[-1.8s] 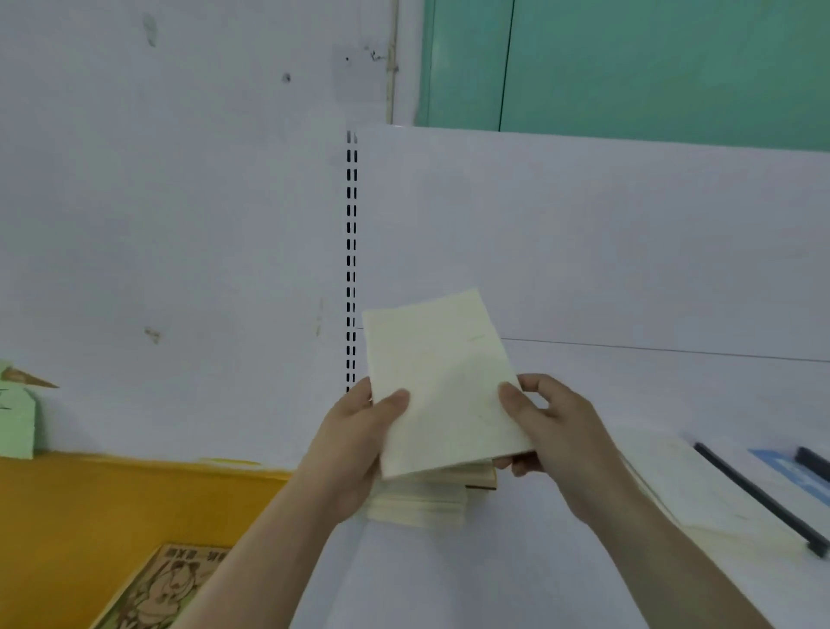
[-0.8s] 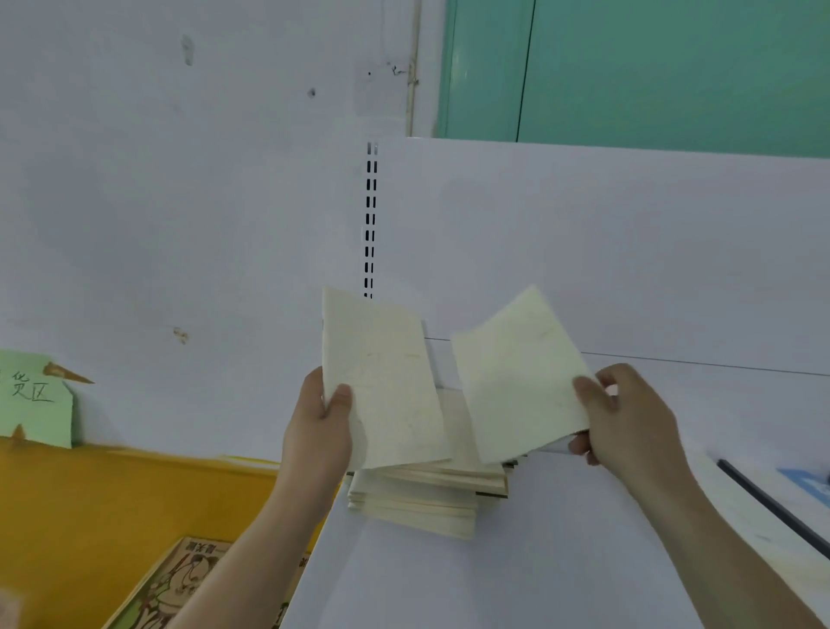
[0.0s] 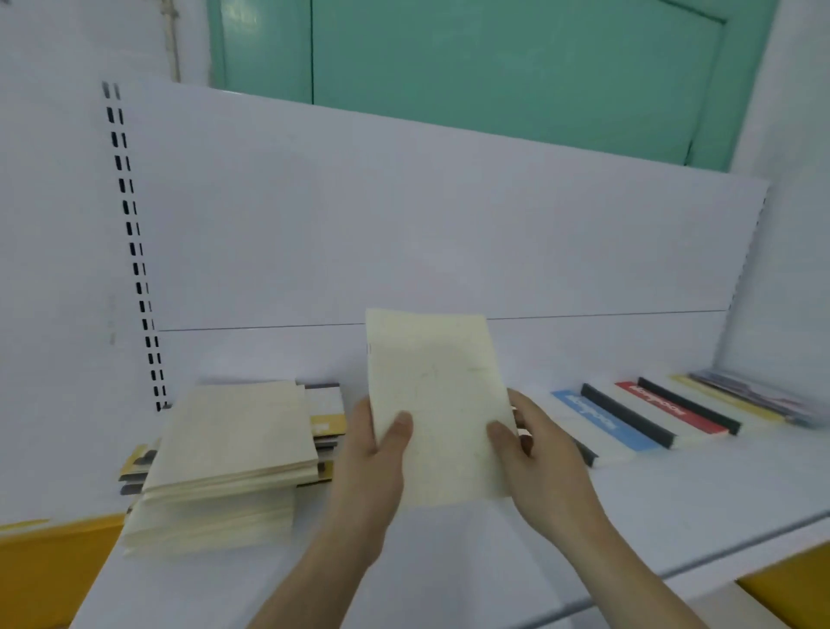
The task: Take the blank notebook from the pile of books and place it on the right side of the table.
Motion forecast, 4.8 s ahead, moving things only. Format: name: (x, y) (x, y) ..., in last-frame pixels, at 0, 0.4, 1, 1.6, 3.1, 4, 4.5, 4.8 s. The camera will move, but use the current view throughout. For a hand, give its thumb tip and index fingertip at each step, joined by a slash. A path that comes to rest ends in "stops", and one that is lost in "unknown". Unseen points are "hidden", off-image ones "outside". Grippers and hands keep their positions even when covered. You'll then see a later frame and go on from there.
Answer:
blank cream notebook: (434, 405) (525, 413) (518, 426) stops
blank cream notebook: (236, 432) (236, 432) (236, 432) (236, 432) (252, 428) (189, 385) (183, 392) (233, 370)
blank cream notebook: hidden hidden hidden hidden hidden (265, 456) (347, 359) (323, 380)
left hand: (399, 408)/(396, 390) (485, 413)/(479, 404) (480, 414)/(471, 421) (528, 469)/(487, 422) (274, 478)/(231, 470) (137, 427)/(132, 389) (126, 432)/(116, 389) (234, 404)/(245, 387)
right hand: (496, 421)/(484, 398) (572, 411)/(569, 385) (548, 421)/(561, 438) (560, 474)/(529, 412) (302, 429)/(326, 467) (311, 417)/(328, 465) (403, 365)/(394, 356) (384, 394)/(375, 391)

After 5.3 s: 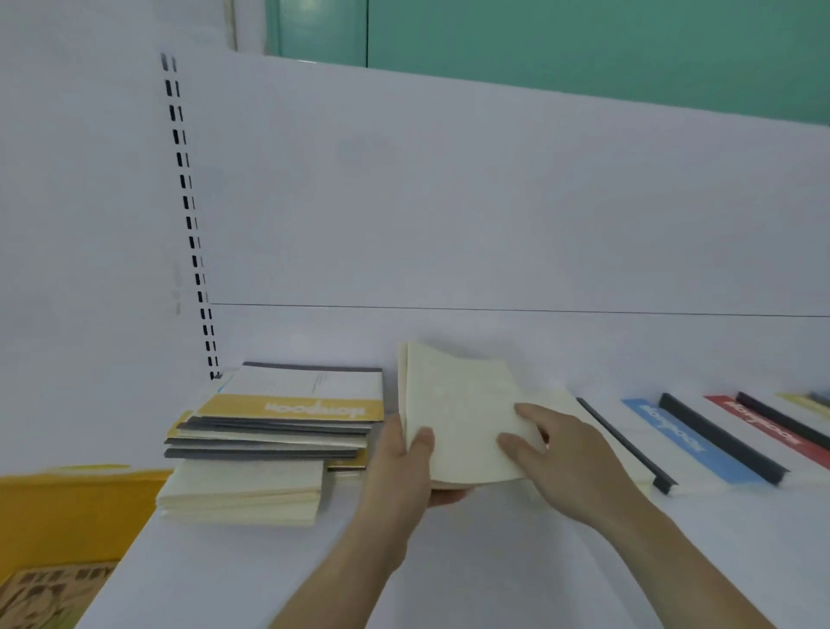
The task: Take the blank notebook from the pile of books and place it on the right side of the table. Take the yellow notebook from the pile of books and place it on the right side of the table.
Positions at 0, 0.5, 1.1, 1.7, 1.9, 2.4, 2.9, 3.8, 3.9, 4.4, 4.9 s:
blank cream notebook: (403, 383) (407, 428) hidden hidden hidden hidden hidden hidden hidden hidden hidden
blank cream notebook: (463, 418) (455, 457) (442, 460) stops
yellow-striped notebook: (298, 393) (298, 393) (298, 393) (298, 393) (298, 393) (298, 393) (302, 374) (195, 397) (190, 393) (243, 353) (258, 297)
yellow-striped notebook: hidden hidden hidden hidden hidden hidden (291, 402) (320, 387) (356, 356) (305, 362) (352, 357)
left hand: (422, 427)/(430, 415) (420, 463)/(401, 463) (437, 509)/(405, 471) (431, 497)/(401, 488) (422, 495)/(399, 483) (339, 430)/(333, 437) (301, 401)/(302, 426) (128, 412)/(140, 395) (131, 409)/(141, 392) (259, 384)/(296, 376) (329, 390)/(334, 356)
right hand: (501, 429)/(515, 395) (478, 508)/(487, 459) (489, 506)/(502, 471) (491, 502)/(509, 478) (490, 502)/(503, 477) (413, 417)/(409, 385) (370, 378)/(383, 396) (384, 389)/(368, 393) (408, 346)/(398, 347) (318, 444)/(318, 418) (437, 377)/(423, 386)

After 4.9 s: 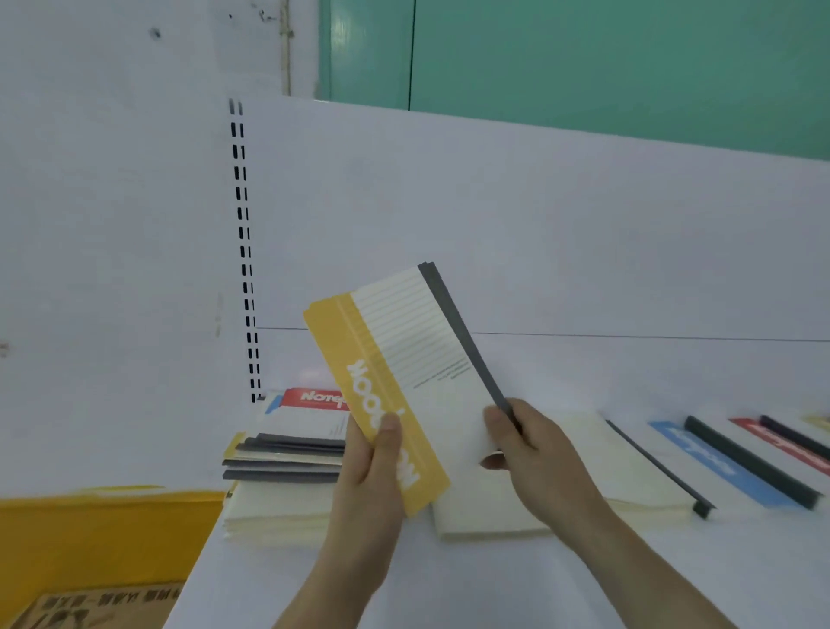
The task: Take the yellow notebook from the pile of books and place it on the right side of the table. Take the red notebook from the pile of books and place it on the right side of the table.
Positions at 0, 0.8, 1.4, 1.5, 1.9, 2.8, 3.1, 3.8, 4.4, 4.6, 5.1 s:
yellow-striped notebook: (315, 324) (757, 582) hidden hidden hidden hidden hidden hidden hidden hidden hidden
yellow-striped notebook: (409, 383) outside outside outside outside outside outside outside outside stops
left hand: (395, 415)/(398, 383) (809, 477)/(736, 469) outside outside outside outside outside outside (820, 485)/(748, 453) (732, 527)/(653, 482) (446, 485)/(396, 442)
right hand: (493, 403)/(476, 412) outside outside outside outside outside outside outside outside/(787, 429) outside/(695, 453) (448, 457)/(433, 417)

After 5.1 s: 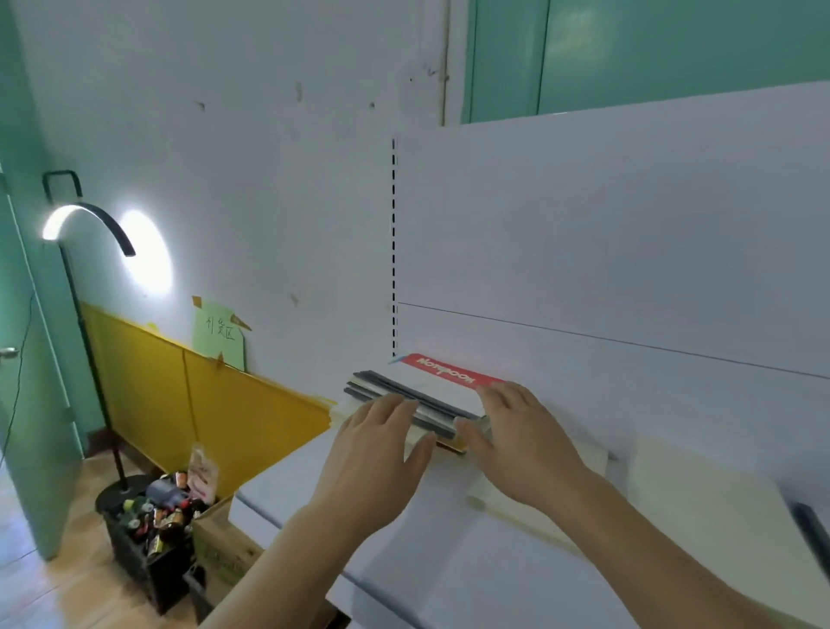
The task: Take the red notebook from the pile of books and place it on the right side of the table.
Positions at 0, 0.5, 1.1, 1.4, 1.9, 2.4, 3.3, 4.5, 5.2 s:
red-striped notebook: (438, 383) (464, 394) (443, 360) (416, 357) (421, 337) hidden hidden hidden hidden
red-striped notebook: hidden hidden (440, 378) (431, 381) (383, 314) (399, 343) outside outside outside
left hand: (434, 426)/(418, 386) (404, 388)/(406, 384) (349, 332)/(357, 327) (329, 331)/(336, 321) (351, 332)/(364, 319) (389, 342)/(396, 341) outside outside outside
right hand: (459, 415)/(476, 388) (437, 393)/(453, 414) (430, 379)/(457, 360) (434, 395)/(446, 406) (375, 354)/(393, 350) (404, 386)/(457, 339) unknown

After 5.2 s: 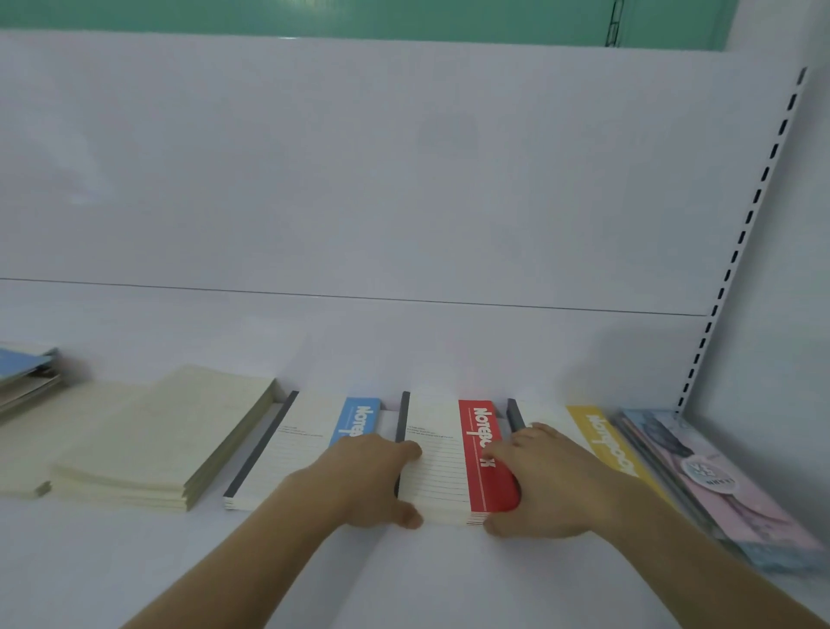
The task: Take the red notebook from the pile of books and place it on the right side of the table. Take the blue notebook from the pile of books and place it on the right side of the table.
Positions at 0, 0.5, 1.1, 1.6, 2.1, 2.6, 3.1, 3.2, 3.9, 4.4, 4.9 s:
blue-striped notebook: (19, 363) (19, 363) (19, 363) (19, 363) (39, 373) (4, 309) outside outside outside hidden hidden
left hand: (421, 514)/(414, 451) (345, 441)/(330, 418) outside outside outside outside outside outside outside outside outside
right hand: (482, 520)/(490, 476) (381, 466)/(396, 391) outside outside outside outside outside outside outside outside outside/(11, 424)

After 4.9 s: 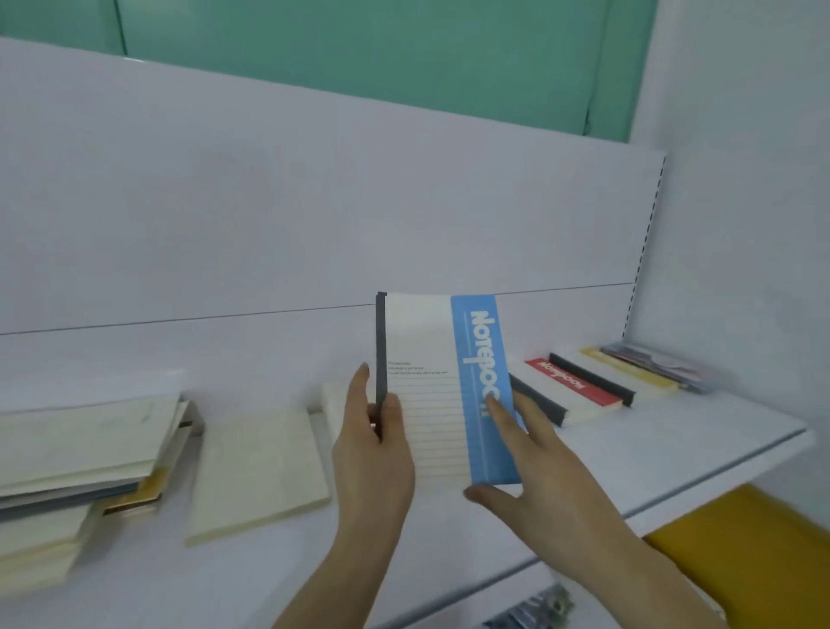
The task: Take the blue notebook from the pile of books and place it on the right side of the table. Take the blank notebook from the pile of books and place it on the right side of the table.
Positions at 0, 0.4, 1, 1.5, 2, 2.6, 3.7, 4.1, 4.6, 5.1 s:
blue-striped notebook: (445, 386) (520, 377) (483, 412) (468, 416) (469, 415) (471, 397) stops
speckled blank cream notebook: (84, 441) (84, 441) (84, 441) (84, 441) (84, 441) (84, 441) (68, 436) outside outside outside
blank cream notebook: hidden hidden hidden hidden hidden hidden hidden (52, 470) (17, 415) outside
left hand: (387, 391)/(374, 357) (519, 395)/(482, 346) (506, 437)/(466, 425) (498, 443)/(462, 413) (508, 430)/(473, 384) (295, 469)/(270, 457) outside/(20, 465) outside outside outside
right hand: (461, 480)/(489, 380) (559, 431)/(555, 371) (538, 430)/(512, 396) (532, 430)/(506, 402) (530, 414)/(505, 382) (360, 469)/(339, 412) (100, 429)/(124, 438) (64, 451)/(82, 409) (102, 396)/(133, 410) outside

